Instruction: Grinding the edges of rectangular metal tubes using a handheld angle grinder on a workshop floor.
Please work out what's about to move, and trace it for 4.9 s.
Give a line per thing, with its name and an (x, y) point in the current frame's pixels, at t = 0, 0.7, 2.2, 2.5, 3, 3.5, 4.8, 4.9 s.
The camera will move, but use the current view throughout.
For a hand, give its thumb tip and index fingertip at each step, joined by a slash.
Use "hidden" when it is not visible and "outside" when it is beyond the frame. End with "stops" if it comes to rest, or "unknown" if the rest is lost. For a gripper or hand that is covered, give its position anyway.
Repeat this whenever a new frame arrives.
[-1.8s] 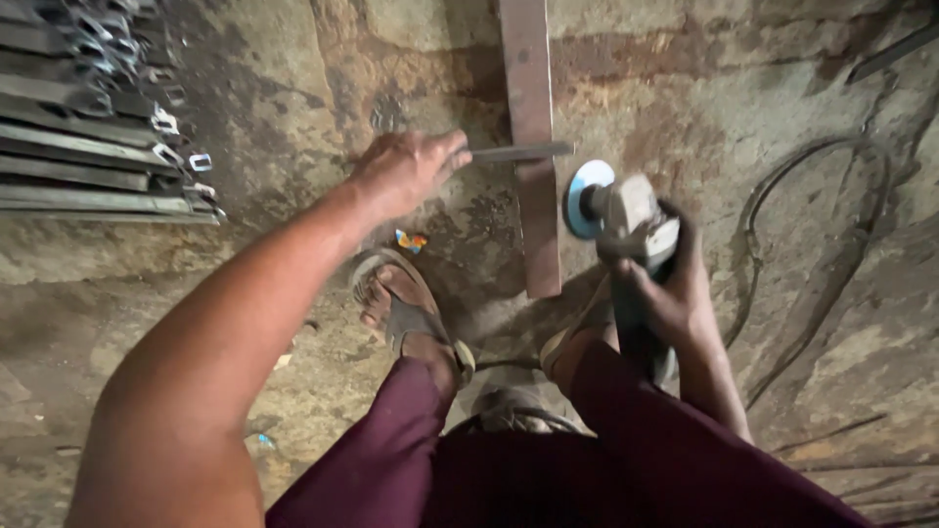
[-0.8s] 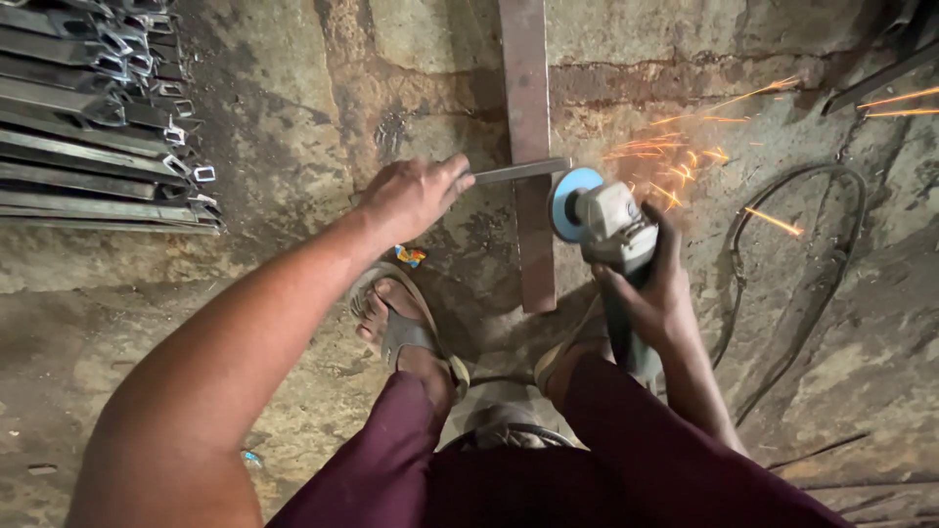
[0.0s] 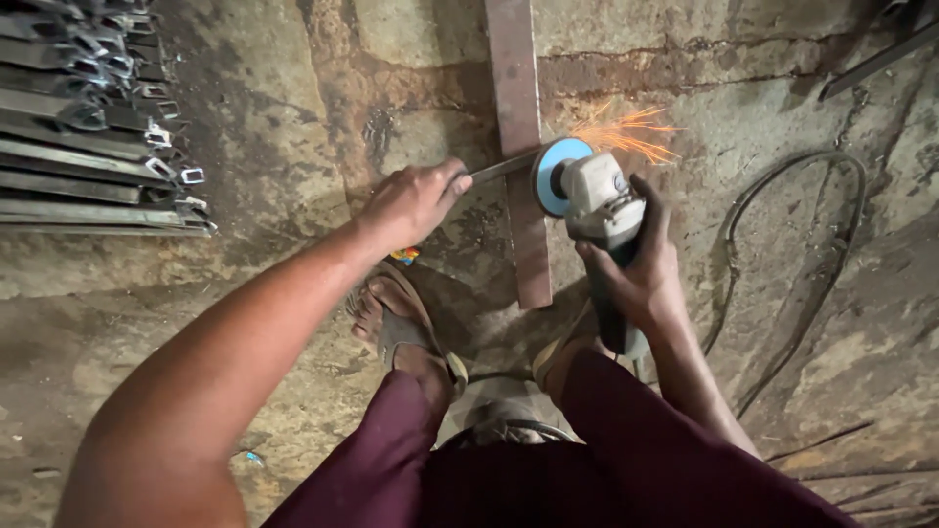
angle grinder with blue disc: (605, 238) (621, 224) (634, 244) (626, 245) (623, 228) (632, 280) (644, 287) (647, 289)
rectangular metal tube: (452, 180) (459, 174) (456, 163) (456, 162) (455, 158) (451, 169) (465, 175) (458, 179)
left hand: (469, 179)/(453, 181) (468, 172)/(450, 175) (437, 173)/(460, 134) (434, 173)/(461, 134) (435, 169)/(460, 132) (469, 175)/(455, 169) (452, 185)/(449, 200) (456, 193)/(444, 184)
right hand: (586, 246)/(642, 176) (607, 229)/(655, 163) (629, 237)/(659, 184) (625, 228)/(649, 183) (616, 216)/(650, 164) (624, 288)/(654, 227) (631, 290)/(656, 234) (639, 291)/(663, 236)

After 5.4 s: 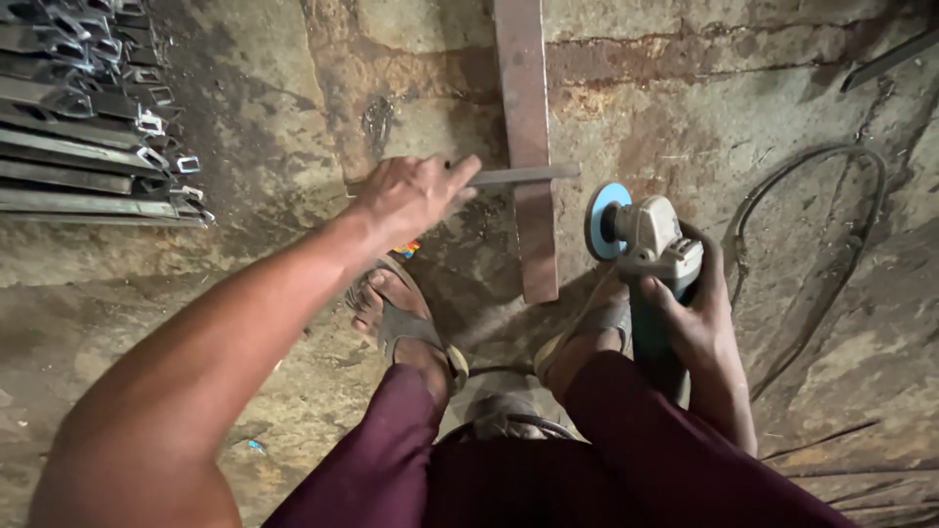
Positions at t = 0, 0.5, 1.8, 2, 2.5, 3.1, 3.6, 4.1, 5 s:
angle grinder with blue disc: (656, 280) (634, 263) (618, 247) (608, 266) (615, 259) (621, 244) (644, 239) (659, 250) (661, 254)
left hand: (473, 188)/(464, 165) (476, 181)/(449, 168) (474, 177)/(460, 170) (475, 181)/(460, 175) (473, 182)/(457, 176) (475, 170)/(462, 165) (473, 169)/(456, 174) stops
right hand: (642, 282)/(683, 222) (612, 266)/(665, 205) (590, 255)/(652, 186) (588, 279)/(636, 205) (595, 268)/(644, 199) (594, 253)/(656, 187) (618, 256)/(684, 182) (631, 265)/(686, 185) (644, 256)/(691, 191)

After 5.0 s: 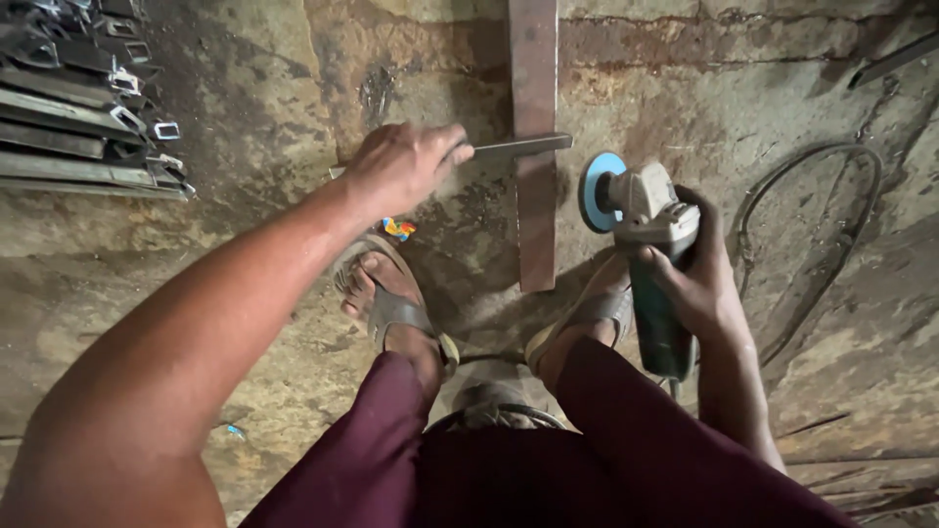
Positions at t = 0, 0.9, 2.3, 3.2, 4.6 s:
angle grinder with blue disc: (653, 249) (638, 248) (615, 234) (632, 245) (624, 231)
left hand: (469, 153)/(453, 144) (475, 155)/(456, 152) (476, 141)/(451, 146) (473, 128)/(437, 154) (479, 139)/(450, 145)
right hand: (636, 251)/(683, 187) (630, 246)/(664, 193) (604, 232)/(648, 169) (626, 238)/(656, 181) (625, 216)/(648, 165)

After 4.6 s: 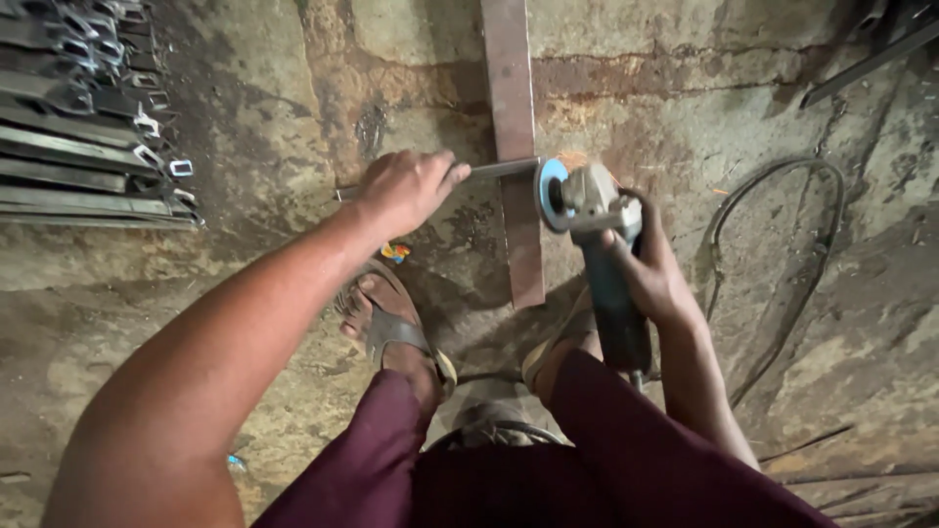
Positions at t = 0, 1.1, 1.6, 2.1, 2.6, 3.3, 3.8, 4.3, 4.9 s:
angle grinder with blue disc: (606, 246) (615, 267) (628, 245) (638, 265) (650, 256) (643, 247) (666, 209) (683, 181) (633, 268)
rectangular metal tube: (440, 179) (275, 195) (228, 195) (309, 173) (436, 67) hidden hidden hidden hidden
rectangular metal tube: (94, 220) (94, 220) (94, 220) (94, 220) (94, 220) (94, 220) (94, 220) (109, 262) (197, 271)
left hand: (466, 169)/(441, 177) (272, 235)/(240, 190) (230, 249)/(175, 198) (292, 227)/(258, 178) (432, 105)/(419, 92) (341, 186)/(342, 187) (203, 248)/(161, 201) (198, 278)/(161, 231) (239, 267)/(235, 248)
right hand: (605, 232)/(624, 185) (614, 277)/(632, 214) (628, 253)/(652, 200) (632, 275)/(656, 216) (645, 273)/(677, 210) (639, 269)/(650, 227) unknown

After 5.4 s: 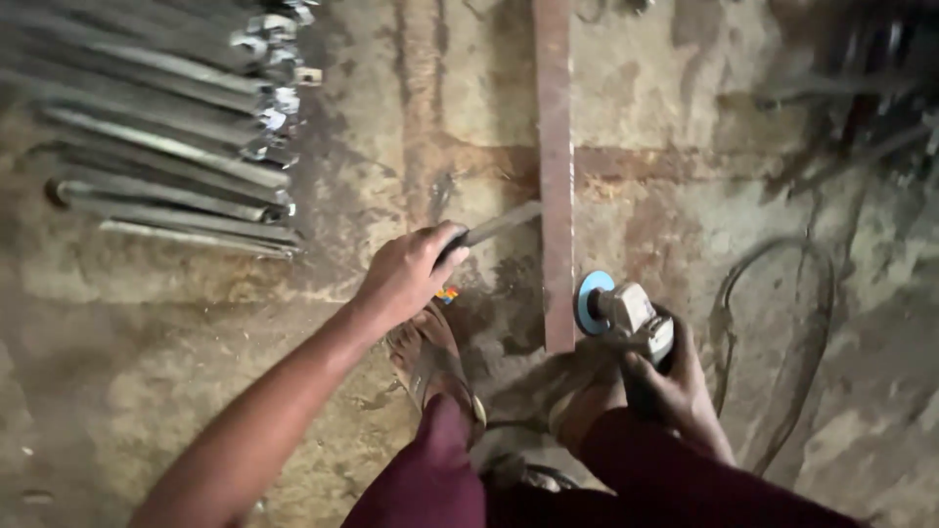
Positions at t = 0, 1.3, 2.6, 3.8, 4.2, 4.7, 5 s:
angle grinder with blue disc: (638, 337) (636, 320) (625, 305) (639, 311) (654, 334) (632, 315) (633, 317)
rectangular metal tube: (467, 239) (535, 263) (522, 262) (521, 264) (521, 268) (512, 276) (515, 275)
left hand: (468, 253)/(463, 235) (509, 268)/(496, 267) (509, 270)/(498, 274) (515, 272)/(495, 273) (511, 270)/(495, 275) (502, 266)/(499, 289) (503, 269)/(499, 286)
right hand: (628, 355)/(651, 309) (621, 327)/(660, 277) (606, 311)/(645, 257) (636, 295)/(646, 261) (656, 333)/(670, 295) (631, 307)/(649, 269) (620, 316)/(656, 270)

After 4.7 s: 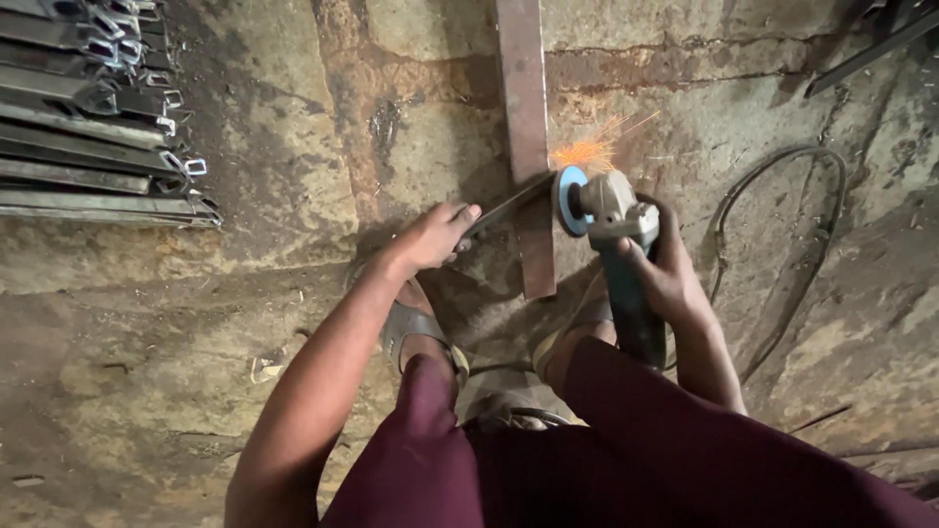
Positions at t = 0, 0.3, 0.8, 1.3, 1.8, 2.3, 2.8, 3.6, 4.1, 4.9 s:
angle grinder with blue disc: (622, 249) (623, 253) (632, 273) (650, 270) (647, 273) (626, 241) (624, 246) (641, 257) (623, 243) (640, 260)
rectangular metal tube: (472, 227) (479, 226) (451, 159) (432, 145) (470, 180) (463, 197) (463, 197) (464, 206) (461, 206) (468, 220)
left hand: (476, 207)/(475, 232) (477, 210)/(475, 229) (464, 184)/(474, 199) (439, 190)/(433, 183) (462, 198)/(462, 175) (469, 208)/(474, 180) (468, 207)/(469, 185) (474, 212)/(457, 188) (471, 212)/(456, 193) (476, 227)/(464, 202)
right hand: (620, 242)/(640, 195) (608, 253)/(649, 196) (622, 276)/(659, 222) (648, 270)/(678, 224) (639, 276)/(674, 222) (608, 246)/(657, 181) (608, 252)/(657, 189) (631, 253)/(670, 200) (602, 256)/(647, 179) (637, 256)/(656, 209)

